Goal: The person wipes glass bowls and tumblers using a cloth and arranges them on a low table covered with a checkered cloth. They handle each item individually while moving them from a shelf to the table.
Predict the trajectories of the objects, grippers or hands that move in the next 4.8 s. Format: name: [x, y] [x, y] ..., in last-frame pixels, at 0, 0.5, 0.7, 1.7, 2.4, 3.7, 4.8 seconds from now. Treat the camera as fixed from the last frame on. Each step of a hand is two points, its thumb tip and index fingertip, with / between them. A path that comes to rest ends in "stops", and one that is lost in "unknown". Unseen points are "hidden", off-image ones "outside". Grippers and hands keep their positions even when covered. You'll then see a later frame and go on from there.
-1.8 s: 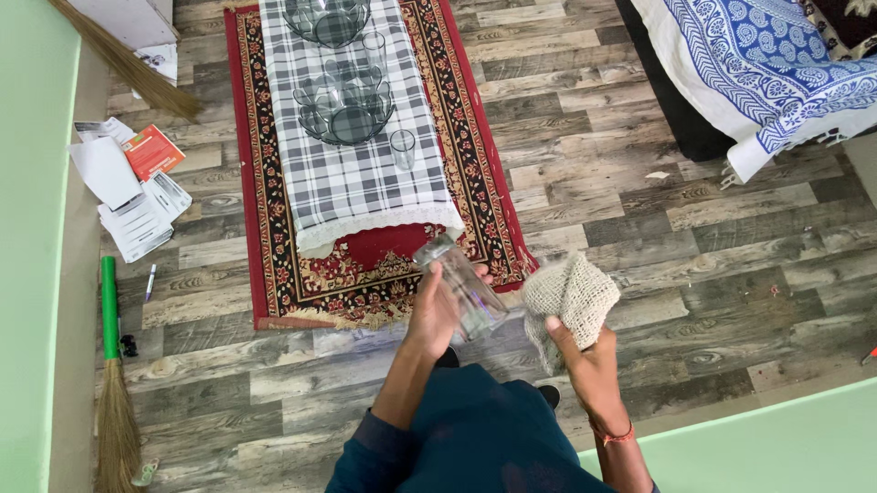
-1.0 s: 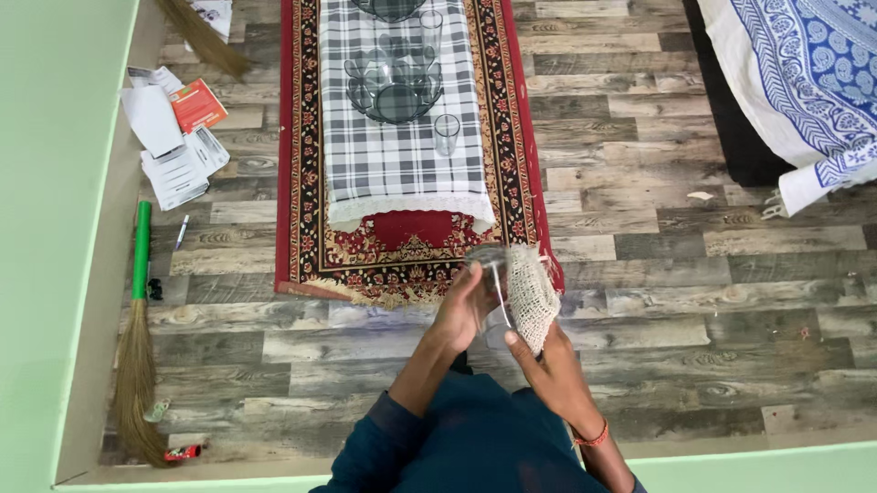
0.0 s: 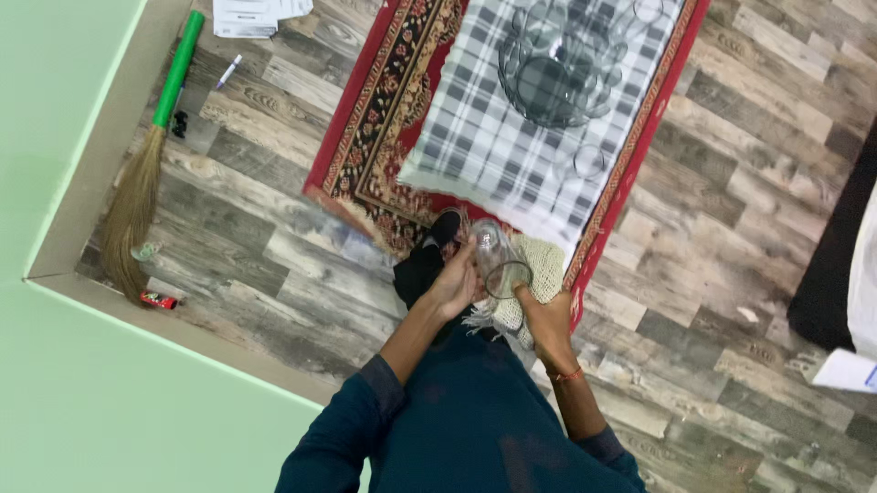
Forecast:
beige knitted cloth: [532, 278] [485, 184] [471, 177] [486, 251] [492, 409] outside outside
clear glass tumbler: [499, 260] [484, 144] [476, 140] [479, 113] stops
left hand: [470, 243]/[498, 259] [412, 165]/[423, 173] [413, 161]/[422, 169] [421, 139]/[425, 157] [495, 351]/[490, 360] outside outside
right hand: [519, 288]/[520, 281] [493, 164]/[503, 173] [479, 155]/[485, 167] [485, 252]/[481, 251] [497, 415]/[496, 402] outside outside

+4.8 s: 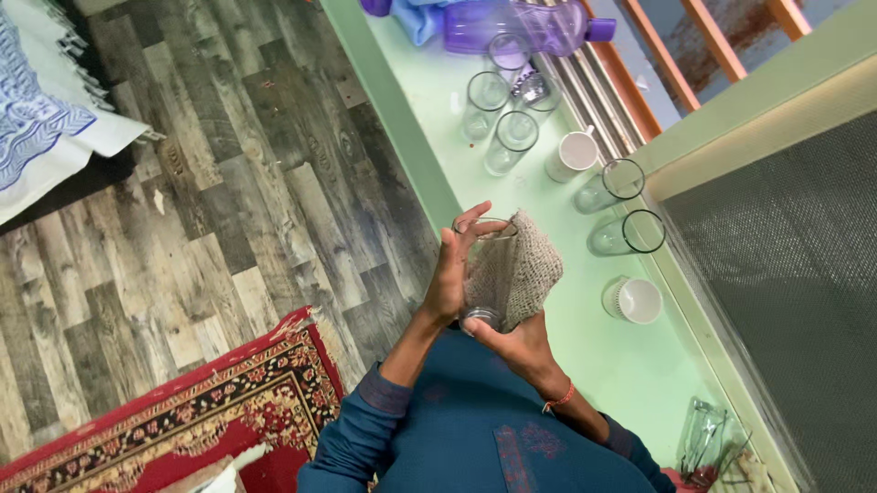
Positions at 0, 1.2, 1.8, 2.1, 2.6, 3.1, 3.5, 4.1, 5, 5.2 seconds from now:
beige knitted cloth: [528, 270] outside outside outside outside outside outside outside outside outside
clear glass tumbler: [488, 274] outside outside outside outside outside outside outside outside outside
left hand: [442, 235]/[493, 222] outside outside outside outside outside outside outside outside outside
right hand: [470, 322]/[499, 267] outside outside outside outside outside outside outside outside outside

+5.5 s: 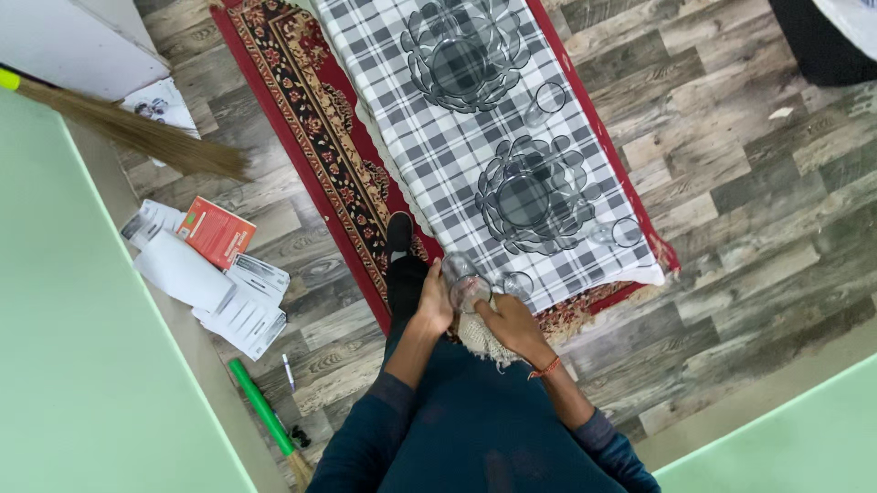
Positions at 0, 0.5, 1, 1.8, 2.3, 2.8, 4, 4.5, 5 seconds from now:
beige knitted cloth: [480, 336] [433, 207] [430, 197] [532, 371] outside outside outside outside outside
clear glass tumbler: [465, 282] [450, 161] [454, 152] stops
left hand: [437, 256]/[464, 257] [433, 150]/[440, 165] [439, 154]/[440, 153] [506, 308]/[512, 321] [625, 450]/[614, 453] [770, 413]/[757, 416] outside outside outside
right hand: [479, 297]/[494, 313] [451, 174]/[447, 196] [447, 163]/[443, 191] [540, 372]/[525, 366] outside outside outside outside outside

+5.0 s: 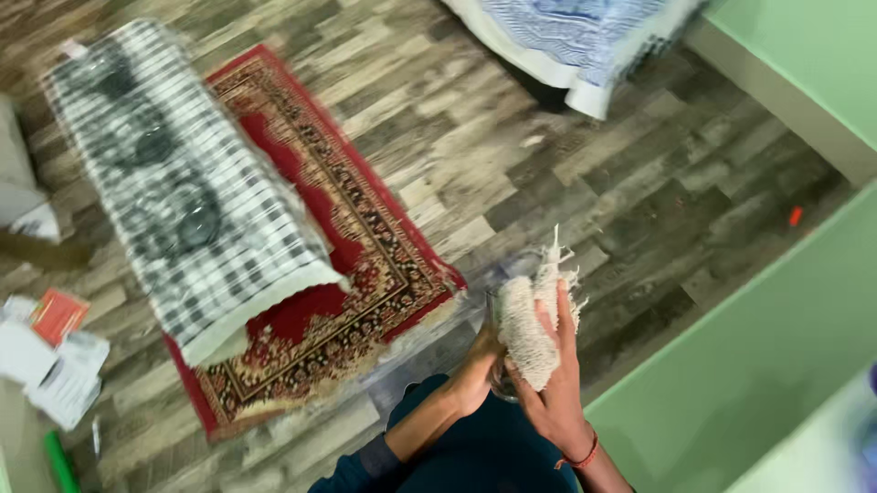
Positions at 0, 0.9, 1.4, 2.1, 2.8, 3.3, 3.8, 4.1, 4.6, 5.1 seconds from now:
beige knitted cloth: [533, 322] [335, 335] [377, 355] [405, 334] [422, 342] [428, 311] [446, 261] [475, 256] [425, 314] [442, 336]
clear glass tumbler: [504, 342] [343, 376] [358, 295] [365, 316] [408, 314] [388, 326] [414, 315] [427, 333] [413, 357] [399, 391]
left hand: [492, 329]/[512, 305] [299, 397]/[326, 338] [336, 308]/[375, 276] [322, 325]/[368, 279] [368, 333]/[421, 289] [384, 323]/[398, 283] [447, 330]/[417, 289] [427, 336]/[433, 297] [445, 346]/[422, 316] [439, 380]/[432, 342]
right hand: [508, 362]/[530, 307] [346, 364]/[329, 304] [382, 375]/[360, 331] [397, 375]/[400, 297] [417, 361]/[417, 294] [420, 337]/[417, 272] [460, 270]/[440, 276] [495, 231]/[470, 225] [434, 326]/[424, 297] [438, 355]/[433, 344]

